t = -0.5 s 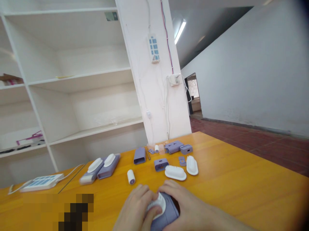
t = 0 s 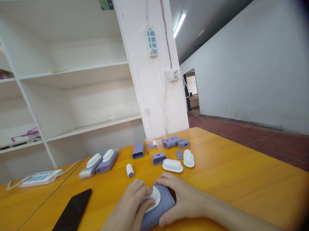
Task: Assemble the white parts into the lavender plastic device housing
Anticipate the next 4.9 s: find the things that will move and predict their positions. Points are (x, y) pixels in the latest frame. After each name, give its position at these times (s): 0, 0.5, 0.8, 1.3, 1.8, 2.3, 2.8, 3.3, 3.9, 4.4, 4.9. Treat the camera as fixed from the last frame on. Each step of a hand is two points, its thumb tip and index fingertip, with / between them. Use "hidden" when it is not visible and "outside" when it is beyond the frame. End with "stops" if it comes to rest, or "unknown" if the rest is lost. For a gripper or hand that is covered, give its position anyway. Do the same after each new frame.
lavender plastic housing: (161, 207) (162, 205) (160, 203) (160, 205) (160, 204) (158, 208) (168, 200) (171, 203) (170, 200) (172, 192) (173, 193)
white oval brush head: (151, 198) (151, 199) (146, 197) (148, 196) (150, 195) (147, 197) (162, 191) (166, 199) (163, 202) (166, 193) (163, 196)
left hand: (152, 199)/(154, 201) (152, 203)/(152, 189) (148, 207)/(147, 186) (146, 203)/(144, 189) (148, 203)/(145, 191) (146, 202)/(137, 201) (167, 219)/(176, 195) outside/(179, 190) (177, 226)/(181, 199) (178, 212)/(174, 186) (167, 205)/(167, 182)
right hand: outside/(154, 189) outside/(156, 193) (165, 228)/(156, 191) (164, 227)/(156, 190) (163, 226)/(157, 192) (165, 227)/(155, 192) (179, 222)/(160, 187) (184, 219)/(162, 184) (183, 218)/(162, 182) (181, 220)/(161, 183) (179, 220)/(161, 183)

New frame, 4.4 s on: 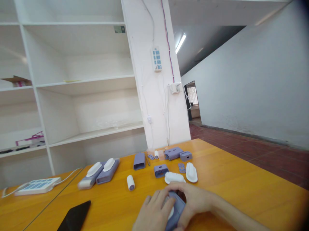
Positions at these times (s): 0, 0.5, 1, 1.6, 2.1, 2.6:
lavender plastic housing: (176, 209) (176, 210) (174, 207) (171, 210) (168, 211) (114, 207)
white oval brush head: (169, 209) (166, 213) (157, 207) (157, 205) (152, 207) (115, 197)
left hand: outside/(177, 202) (171, 224)/(171, 198) (163, 223)/(158, 195) (155, 222)/(155, 199) (149, 222)/(150, 201) (98, 179)/(102, 169)
right hand: outside/(164, 199) outside/(164, 198) outside/(165, 195) outside/(165, 197) (170, 228)/(161, 202) (111, 204)/(117, 195)

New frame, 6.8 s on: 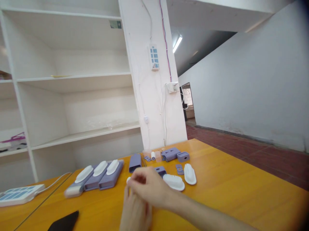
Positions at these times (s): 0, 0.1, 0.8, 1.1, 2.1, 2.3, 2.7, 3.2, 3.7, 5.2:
white cylindrical roller: (129, 181) (129, 181) (125, 196) (119, 197) (132, 201) (140, 203) (143, 199) (142, 200) (141, 202) (140, 200)
lavender plastic housing: (135, 162) (135, 162) (128, 174) (129, 179) (158, 195) (157, 201) (160, 199) (161, 201) (160, 203) (155, 204)
left hand: (145, 195)/(150, 185) (132, 196)/(142, 178) (126, 196)/(127, 192) (121, 194)/(121, 185) (132, 187)/(136, 191) (140, 190)/(143, 190) (145, 195)/(147, 194) (145, 196)/(147, 198) (147, 201)/(147, 195) (143, 192)/(145, 194)
right hand: (130, 182)/(131, 178) (139, 169)/(140, 167) (131, 181)/(129, 174) (130, 181)/(123, 175) (153, 217)/(151, 177) (155, 228)/(151, 184) (157, 223)/(153, 183) (155, 223)/(152, 185) (159, 221)/(152, 185) (154, 222)/(149, 186)

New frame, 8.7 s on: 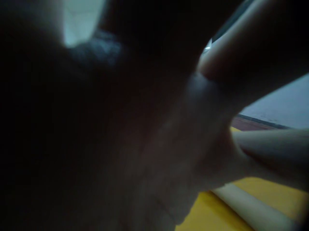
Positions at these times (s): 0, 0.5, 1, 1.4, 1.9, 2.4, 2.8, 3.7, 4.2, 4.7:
white cylindrical roller: hidden hidden hidden (174, 141) (174, 141) (173, 142) (172, 142) (222, 116) (218, 118) (214, 121)
lavender plastic housing: hidden hidden hidden (185, 147) (184, 149) (183, 149) (183, 148) (225, 131) (222, 131) (219, 133)

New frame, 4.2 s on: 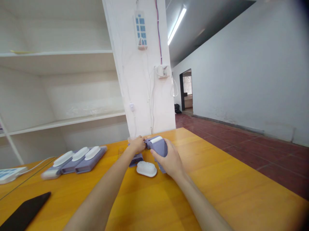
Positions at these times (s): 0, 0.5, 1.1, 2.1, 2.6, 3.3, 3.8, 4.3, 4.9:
white cylindrical roller: (155, 139) (153, 142) (130, 155) (100, 192) (101, 194) (102, 185) (86, 179) (107, 163) (97, 170)
lavender plastic housing: (160, 151) (157, 154) (138, 163) (112, 202) (111, 205) (111, 195) (97, 202) (111, 190) (103, 203)
translucent pink cap: (144, 141) (140, 144) (126, 152) (98, 195) (99, 194) (101, 186) (87, 177) (107, 161) (98, 167)
left hand: (148, 144)/(147, 142) (143, 144)/(141, 141) (124, 150)/(125, 146) (99, 195)/(104, 181) (99, 201)/(108, 186) (99, 194)/(107, 176) (92, 178)/(93, 181) (85, 194)/(97, 171) (80, 188)/(84, 179)
right hand: (156, 148)/(161, 141) (152, 151)/(158, 141) (132, 173)/(137, 148) (105, 230)/(114, 169) outside/(111, 170) (101, 218)/(109, 166) (100, 208)/(106, 190) (102, 217)/(100, 194) (104, 224)/(98, 208)

